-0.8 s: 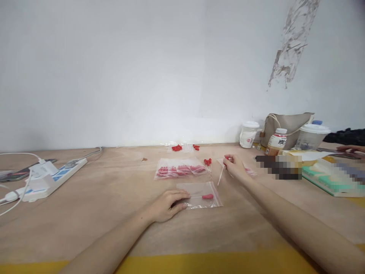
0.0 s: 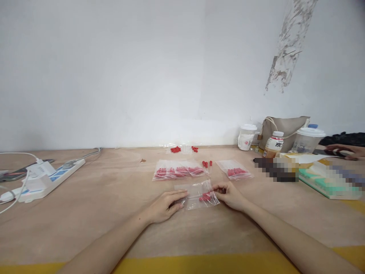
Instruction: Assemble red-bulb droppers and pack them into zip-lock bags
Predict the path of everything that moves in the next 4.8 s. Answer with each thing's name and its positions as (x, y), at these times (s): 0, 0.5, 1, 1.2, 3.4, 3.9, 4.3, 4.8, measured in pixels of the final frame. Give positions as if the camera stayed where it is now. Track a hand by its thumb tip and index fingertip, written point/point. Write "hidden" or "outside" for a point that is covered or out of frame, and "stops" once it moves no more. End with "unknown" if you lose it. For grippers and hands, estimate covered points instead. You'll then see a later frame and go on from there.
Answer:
red-bulb dropper: (211, 167) (211, 167) (216, 164) (229, 176) hidden hidden hidden hidden
red-bulb dropper: (207, 168) (207, 168) (207, 168) (207, 168) (214, 163) (224, 178) (218, 181) (206, 189)
right hand: (211, 193)/(209, 193) (216, 169)/(217, 167) (214, 163)/(216, 156) (229, 170)/(236, 162) (213, 157)/(213, 157) (227, 172)/(230, 170) (222, 178)/(226, 176) (212, 187)/(214, 185)

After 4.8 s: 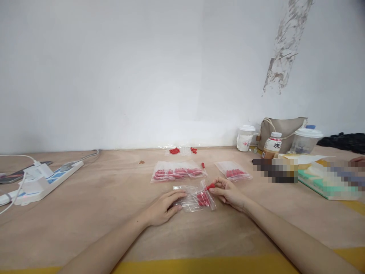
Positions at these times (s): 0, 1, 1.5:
red-bulb dropper: (204, 190) (197, 194) (197, 194)
right hand: (211, 189)/(213, 186) (210, 177)/(210, 178) unknown

